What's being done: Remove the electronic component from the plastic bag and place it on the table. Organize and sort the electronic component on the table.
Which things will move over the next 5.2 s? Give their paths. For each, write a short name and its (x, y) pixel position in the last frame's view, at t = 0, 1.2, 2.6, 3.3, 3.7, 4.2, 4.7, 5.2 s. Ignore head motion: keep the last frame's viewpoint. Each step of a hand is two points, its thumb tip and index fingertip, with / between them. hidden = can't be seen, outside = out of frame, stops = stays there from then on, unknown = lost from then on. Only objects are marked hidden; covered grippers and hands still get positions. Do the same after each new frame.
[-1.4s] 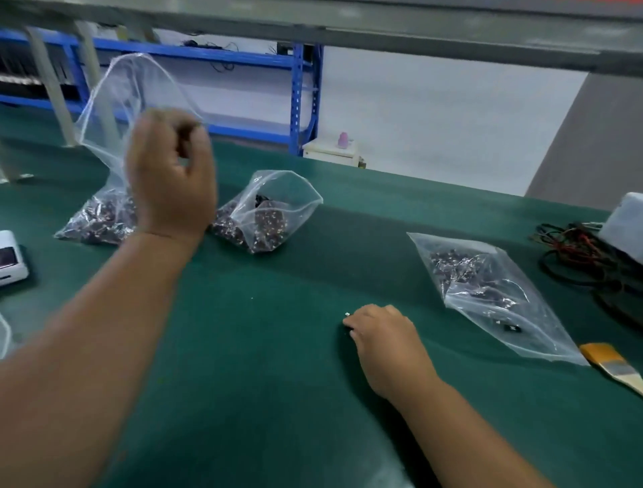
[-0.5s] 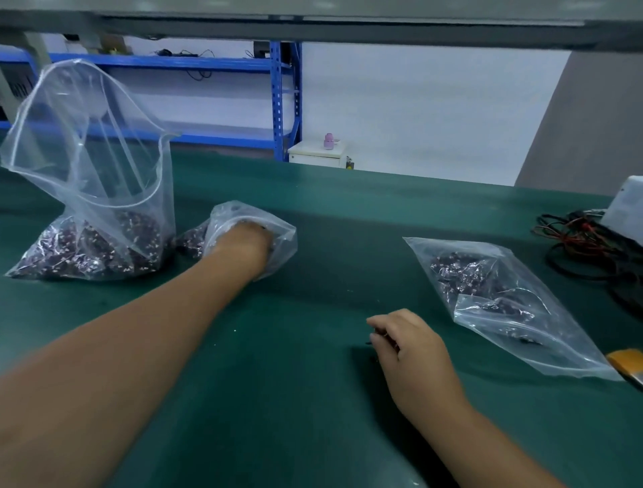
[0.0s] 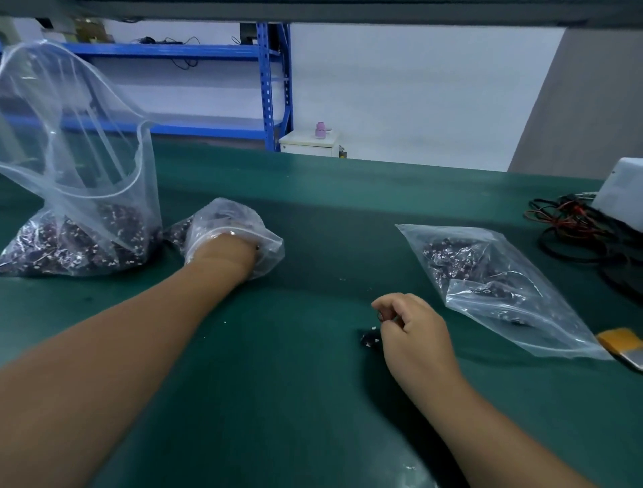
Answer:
small open zip bag of components: (226, 231) (232, 244) stops
small black wired component: hidden hidden hidden (366, 336) (365, 322) stops
left hand: (254, 258)/(240, 263) (288, 300)/(282, 288) (331, 339)/(336, 331) (362, 379)/(372, 341) (356, 375)/(363, 347) (350, 355)/(353, 303) (350, 357)/(358, 311) (331, 336)/(325, 310)
right hand: (394, 327)/(370, 314) (358, 325)/(373, 331) (381, 300)/(394, 323) (392, 327)/(386, 323) (390, 325)/(395, 333) (387, 316)/(390, 320) (393, 328)/(387, 326) (398, 327)/(394, 325)

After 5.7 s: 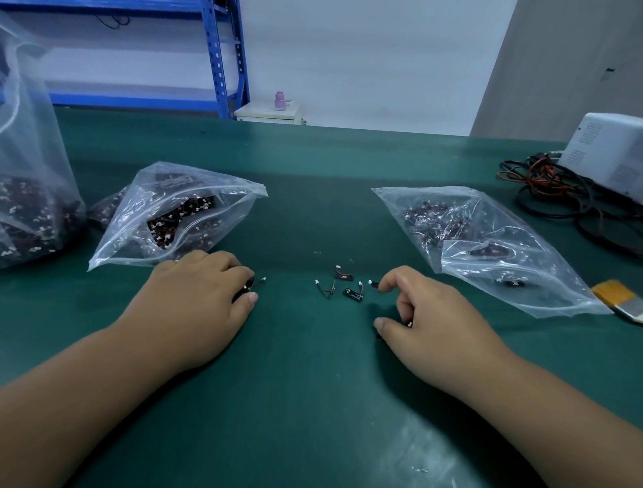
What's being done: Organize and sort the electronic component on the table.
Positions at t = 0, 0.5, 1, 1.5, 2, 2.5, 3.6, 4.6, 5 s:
tangled pile of wired components: (236, 289) (283, 339) (282, 344) (289, 373) (287, 365) (288, 372) (270, 355) (277, 365) (279, 364)
small black wired component: (387, 327) (396, 314) (389, 301) (388, 304) (388, 304) (388, 304) hidden hidden hidden
small black wired component: hidden hidden hidden hidden (310, 367) (318, 353) (371, 285) (368, 302) (364, 307)
left hand: (258, 290)/(256, 272) (307, 346)/(298, 336) (301, 348)/(287, 348) (308, 384)/(297, 371) (305, 388)/(314, 336) (318, 375)/(325, 334) (292, 354)/(280, 354) (303, 337)/(299, 338) (297, 339)/(311, 336)
right hand: (376, 319)/(382, 290) (391, 320)/(392, 313) (387, 307)/(376, 297) (296, 381)/(322, 380) (296, 386)/(311, 363) (315, 361)/(320, 359) (369, 287)/(365, 291) (377, 307)/(373, 327) (385, 311)/(365, 304)

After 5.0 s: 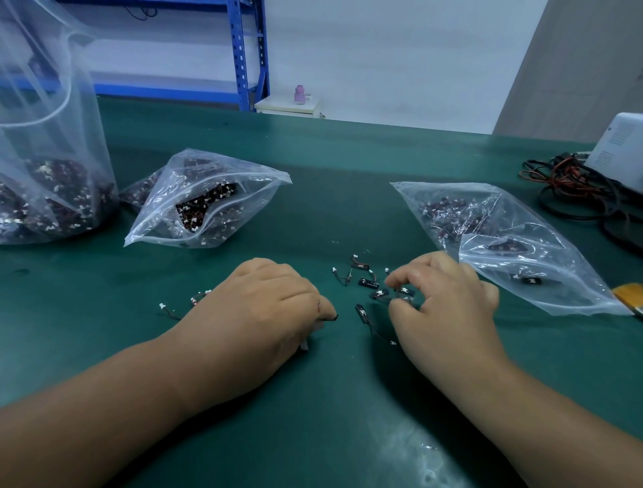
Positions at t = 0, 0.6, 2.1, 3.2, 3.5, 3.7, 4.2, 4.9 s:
tangled pile of wired components: (299, 339) (204, 302) (303, 331) (299, 327) (297, 328) (298, 330) (289, 335) (290, 335)
small black wired component: (380, 294) (379, 311) hidden hidden hidden hidden hidden hidden
small black wired component: hidden hidden hidden (353, 323) (362, 321) (366, 318) (401, 286) (404, 291)
left hand: (315, 319)/(328, 318) (333, 350)/(331, 336) (319, 342)/(319, 328) (332, 324)/(328, 324) (333, 326)/(325, 323) (331, 326)/(325, 325) (323, 337)/(319, 319) (322, 338)/(320, 319)
right hand: (401, 299)/(381, 291) (393, 315)/(385, 321) (347, 319)/(352, 310) (364, 313)/(370, 329) (374, 308)/(379, 324) (380, 303)/(384, 321) (414, 276)/(419, 298) (414, 273)/(419, 295)

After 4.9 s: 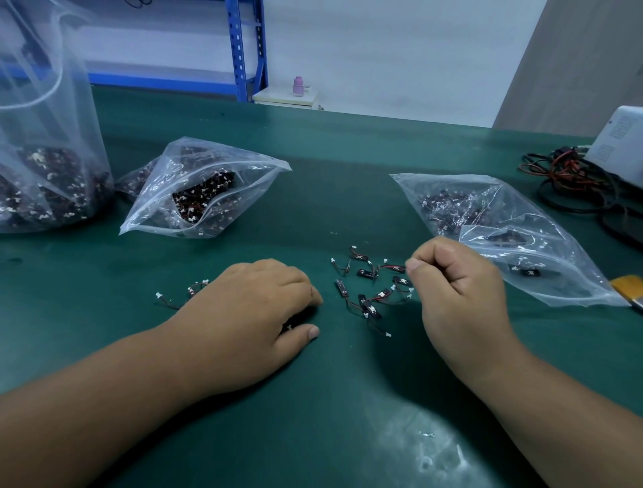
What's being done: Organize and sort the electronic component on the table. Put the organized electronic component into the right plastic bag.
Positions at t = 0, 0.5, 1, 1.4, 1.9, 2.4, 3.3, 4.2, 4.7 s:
tangled pile of wired components: (287, 325) (286, 314) (274, 304) (273, 302) (264, 304) (263, 300) (283, 300) stops
small bunch of wired components: (373, 286) (373, 286) (373, 286) (373, 286) (352, 281) (355, 288) (419, 316) (413, 323) hidden
left hand: (320, 327)/(318, 309) (316, 320)/(312, 298) (309, 303)/(299, 279) (304, 305)/(301, 274) (295, 274)/(267, 268) (292, 296)/(282, 260) (310, 302)/(305, 270) stops
right hand: (413, 263)/(418, 285) (409, 269)/(429, 295) (449, 236)/(418, 223) (446, 235)/(417, 214) (323, 292)/(340, 241) (356, 281)/(376, 293) (424, 285)/(436, 299) (386, 321)/(421, 321) (482, 281)/(475, 290)

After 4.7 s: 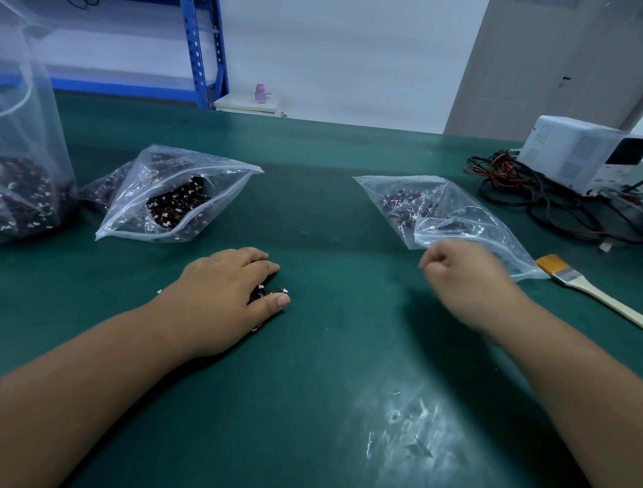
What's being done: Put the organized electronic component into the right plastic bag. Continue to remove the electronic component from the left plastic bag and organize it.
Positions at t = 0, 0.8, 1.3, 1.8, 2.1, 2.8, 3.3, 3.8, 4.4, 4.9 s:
flat clear zip bag of components: (445, 222) (450, 207) (445, 221) (442, 235) (439, 239) (438, 242) (441, 236) (447, 240) stops
tangled pile of wired components: (261, 294) (261, 294) (262, 293) (262, 294) (262, 294) (265, 309) (263, 300) (270, 299) (286, 299) (281, 292)
small black wired component: hidden hidden hidden hidden hidden hidden hidden hidden (302, 302) (313, 278)
left hand: (285, 293)/(281, 266) (286, 293)/(282, 266) (286, 292)/(282, 264) (287, 294)/(282, 265) (286, 293)/(282, 265) (273, 272)/(277, 273) (284, 313)/(284, 288) (286, 299)/(276, 298) (300, 302)/(297, 296) (294, 293)/(309, 268)
right hand: (434, 266)/(429, 274) (482, 237)/(458, 237) unknown

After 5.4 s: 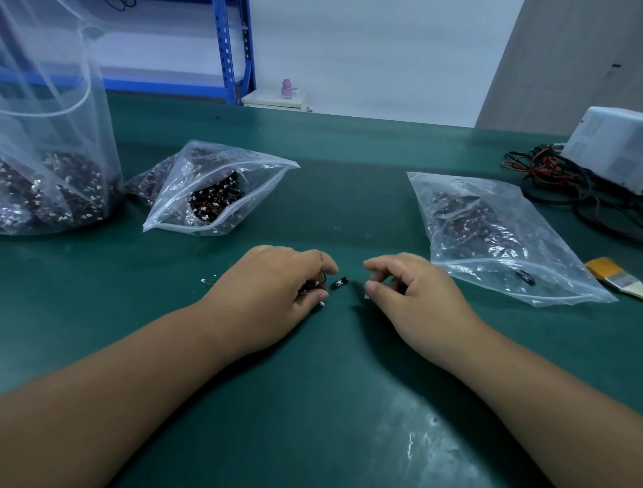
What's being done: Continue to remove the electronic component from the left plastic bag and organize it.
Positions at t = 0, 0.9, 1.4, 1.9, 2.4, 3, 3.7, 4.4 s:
tangled pile of wired components: (309, 287) (307, 289) (310, 292) (309, 286) (322, 295) (311, 303) (305, 304) (320, 304)
small black wired component: hidden hidden hidden hidden hidden (374, 267) (353, 287) (361, 290)
left hand: (328, 292)/(337, 269) (329, 289)/(329, 291) (309, 299)/(336, 274) (321, 285)/(318, 287) (337, 309)/(332, 288) (335, 302)/(328, 299) (323, 311)/(335, 295) (328, 291)/(341, 285)
right hand: (364, 283)/(360, 269) (340, 306)/(342, 288) (352, 302)/(342, 289) (349, 310)/(344, 286) (334, 319)/(335, 300) (384, 269)/(391, 289) (380, 305)/(349, 296) (361, 297)/(361, 291)

